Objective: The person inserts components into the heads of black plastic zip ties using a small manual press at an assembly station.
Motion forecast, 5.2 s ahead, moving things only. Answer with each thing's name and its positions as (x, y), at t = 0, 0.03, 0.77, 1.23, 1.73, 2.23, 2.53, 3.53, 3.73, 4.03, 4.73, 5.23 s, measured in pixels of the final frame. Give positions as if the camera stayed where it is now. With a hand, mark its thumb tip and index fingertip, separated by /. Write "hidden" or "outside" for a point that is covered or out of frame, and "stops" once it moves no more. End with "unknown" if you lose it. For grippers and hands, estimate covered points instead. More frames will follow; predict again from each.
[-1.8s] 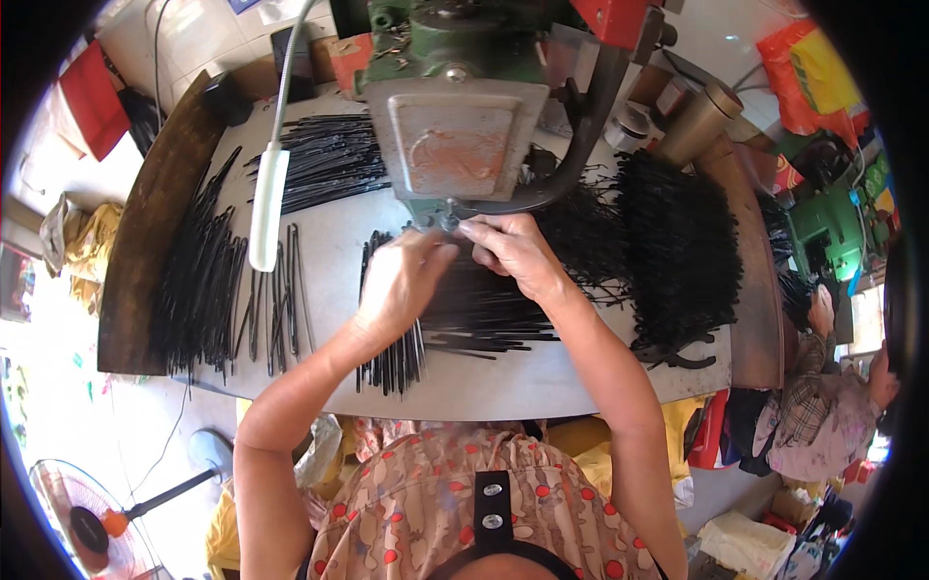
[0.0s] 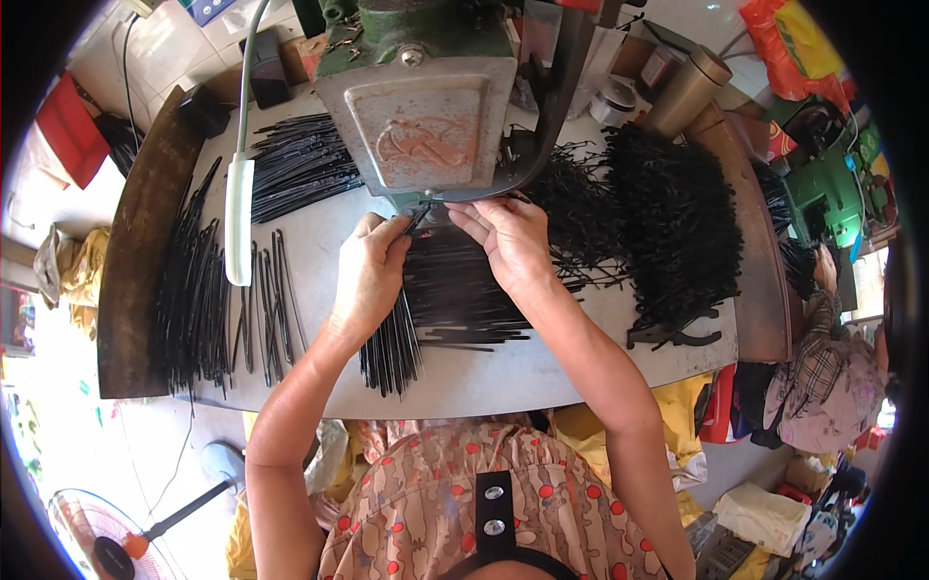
black folding rib strip: (415, 222) (415, 222) (419, 214) (418, 275) (447, 250) (422, 206) (423, 201) (458, 224) (458, 252) (406, 293) (386, 285) (385, 289)
left hand: (401, 237)/(405, 219) (401, 237)/(405, 219) (391, 247)/(404, 214) (431, 296)/(430, 313) (434, 288)/(425, 276) (407, 211)/(418, 226) (397, 197)/(408, 208) (392, 214)/(402, 217) (401, 227)/(409, 221) (410, 239)/(412, 245) (417, 249)/(422, 221) unknown
right hand: (480, 190)/(472, 188) (480, 190)/(471, 187) (495, 202)/(492, 204) (438, 256)/(441, 263) (476, 221)/(465, 228) (501, 182)/(485, 182) (495, 183)/(482, 182) (650, 227)/(646, 214) (634, 223)/(631, 214) (492, 241)/(487, 224) (447, 204)/(446, 219) (445, 204)/(443, 219)

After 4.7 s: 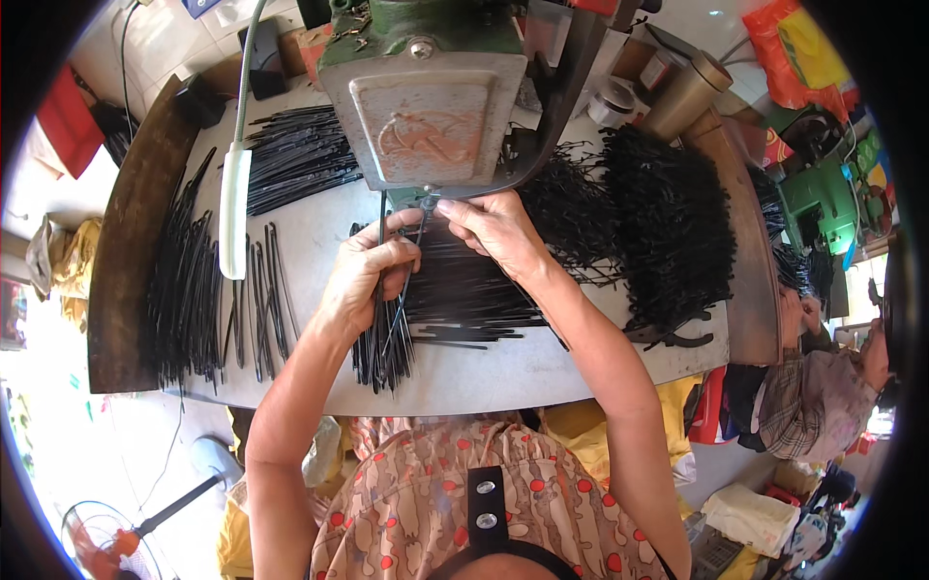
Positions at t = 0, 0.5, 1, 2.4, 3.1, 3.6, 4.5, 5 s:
black folding rib strip: (382, 283) (382, 285) (381, 288) (275, 293) stops
thin black wire rod: hidden (507, 281) (483, 308) hidden hidden hidden hidden hidden
right hand: (444, 201)/(442, 216) (442, 201)/(439, 216) (445, 221)/(442, 237) (549, 233)/(548, 229) (565, 264)/(561, 259) (572, 265)/(566, 262) (537, 219)/(536, 217) (478, 193)/(475, 189)

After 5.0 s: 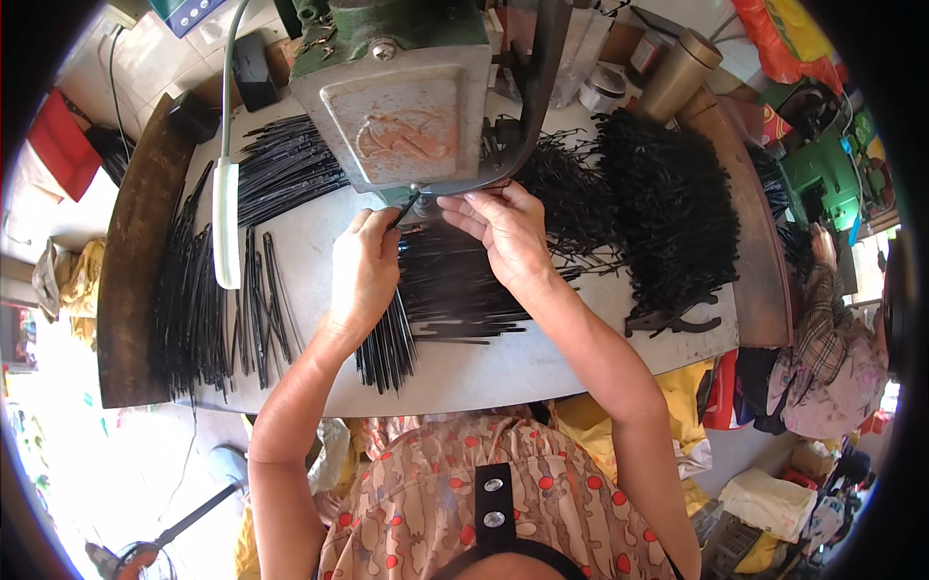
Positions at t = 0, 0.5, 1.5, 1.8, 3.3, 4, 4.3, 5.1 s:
black folding rib strip: (401, 215) (403, 216) (410, 222) hidden (401, 220) (395, 218) (376, 266) (406, 199)
left hand: (393, 231)/(397, 214) (396, 233)/(399, 215) (416, 229)/(408, 221) (424, 229)/(428, 233) (395, 236)/(395, 221) (385, 234)/(387, 219) (381, 268)/(382, 282) (387, 193)/(402, 206)
right hand: (471, 187)/(468, 184) (466, 185)/(461, 182) (468, 186)/(462, 185) (478, 213)/(475, 211) (442, 207)/(458, 229) (443, 209)/(453, 234) (430, 216)/(442, 234) (484, 171)/(469, 175)

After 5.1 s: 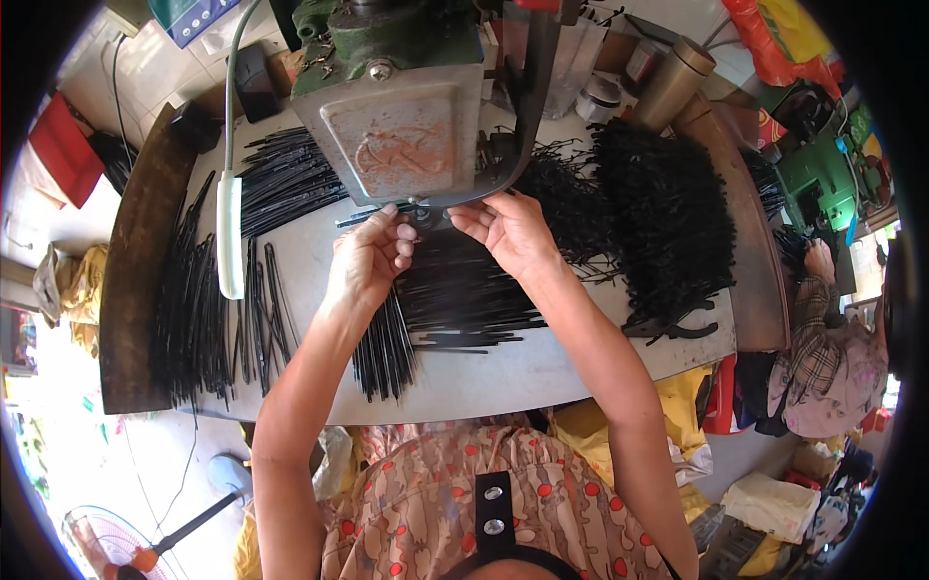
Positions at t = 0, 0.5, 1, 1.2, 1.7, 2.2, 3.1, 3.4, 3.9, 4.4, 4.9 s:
black folding rib strip: (405, 210) (403, 213) (415, 212) (404, 216) (425, 263) (384, 286) (387, 290) (390, 290) (385, 293) (396, 289) (398, 292)
thin black wire rod: hidden hidden hidden hidden (589, 241) (564, 255) (506, 288) (505, 289) (483, 314) (459, 309) (446, 307)
left hand: (387, 205)/(401, 217) (384, 209)/(398, 218) (394, 214)/(408, 223) (376, 214)/(393, 219) (383, 229)/(393, 223) (404, 246)/(401, 247) (409, 250)/(412, 226) (411, 250)/(413, 226) (408, 255)/(398, 252) (418, 242)/(404, 242) (420, 236)/(404, 235)
right hand: (481, 182)/(467, 186) (483, 188)/(467, 192) (485, 192)/(471, 194) (493, 203)/(488, 206) (614, 272)/(608, 265) (522, 244)/(515, 234) (439, 216)/(437, 233) (436, 216)/(437, 233) (438, 233)/(437, 244) (432, 224)/(429, 238) (430, 224)/(427, 240)

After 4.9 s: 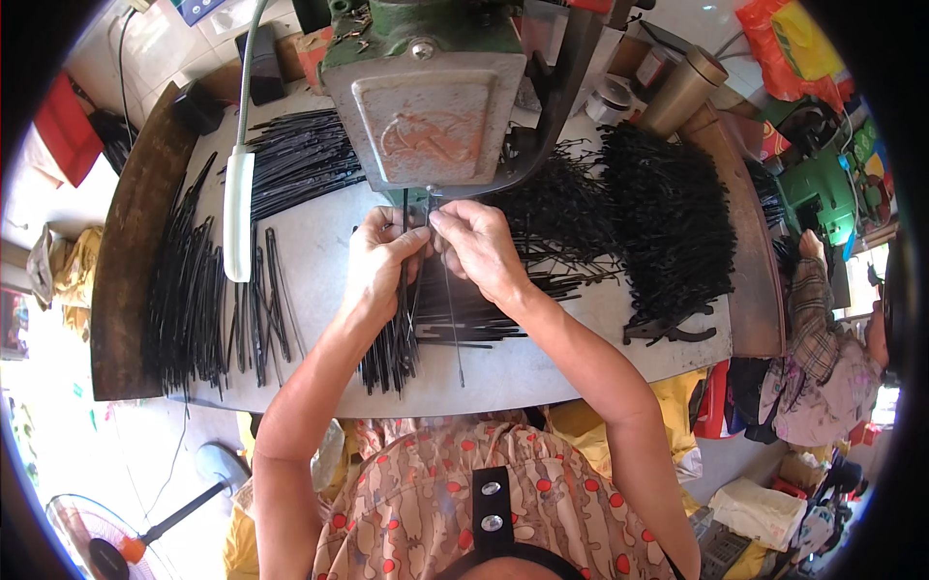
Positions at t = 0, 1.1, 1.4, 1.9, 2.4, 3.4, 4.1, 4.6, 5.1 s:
bundle of black strips: (305, 171) (305, 171) (305, 171) (305, 171) (305, 171) (297, 144) (169, 124) (149, 272) (187, 329)
small bunch of assembled black ribs: (263, 307) (263, 307) (263, 307) (263, 307) (252, 308) hidden (216, 318) hidden hidden
left hand: (427, 228)/(410, 225) (425, 226)/(410, 219) (425, 226)/(410, 219) (419, 228)/(404, 216) (266, 303)/(261, 284) (286, 168)/(296, 148) (193, 163)/(177, 140) (213, 261)/(199, 239) (254, 316)/(226, 293)
right hand: (437, 216)/(434, 232) (438, 215)/(434, 231) (438, 215)/(434, 229) (458, 217)/(453, 231) (511, 222)/(503, 230) unknown

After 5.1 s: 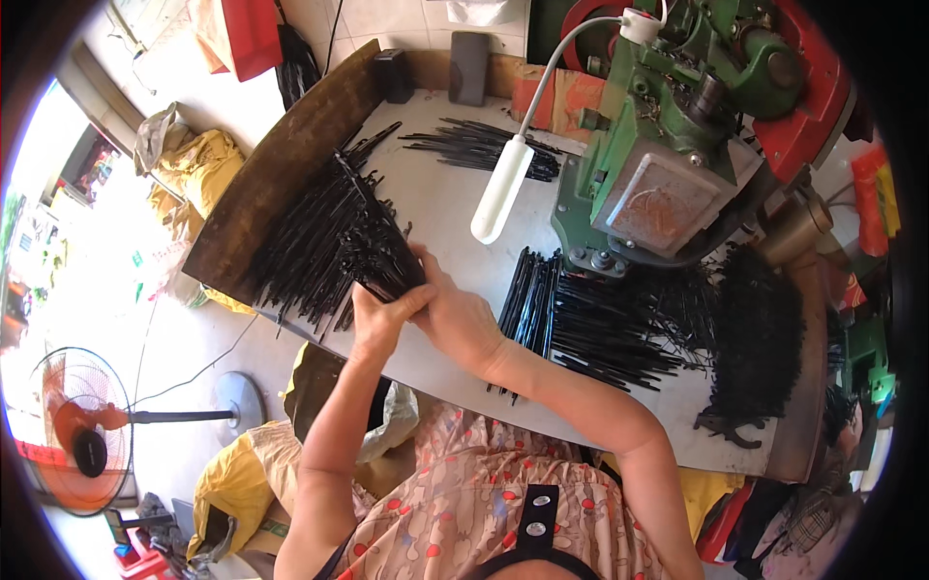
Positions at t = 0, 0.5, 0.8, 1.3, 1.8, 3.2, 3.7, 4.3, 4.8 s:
bundle of black strips: (380, 254) (433, 299) (485, 316) (492, 317) (492, 317) (492, 317) (492, 317) (507, 312) (507, 303)
single black strip: hidden hidden hidden hidden hidden (528, 289) (458, 307) hidden hidden
left hand: (433, 277)/(412, 245) (461, 293)/(454, 290) (496, 312)/(480, 317) (472, 229)/(445, 233) (467, 160)/(469, 167) (434, 189)/(437, 199) (444, 259)/(437, 253) (527, 306)/(516, 247) (588, 303)/(586, 298)
right hand: (411, 312)/(424, 250) (426, 346)/(457, 336) (483, 346)/(510, 346) (518, 351)/(535, 329) (476, 420)/(466, 375) (528, 316)/(527, 334) (527, 382)/(543, 359) (509, 390)/(527, 338) (683, 313)/(683, 307)

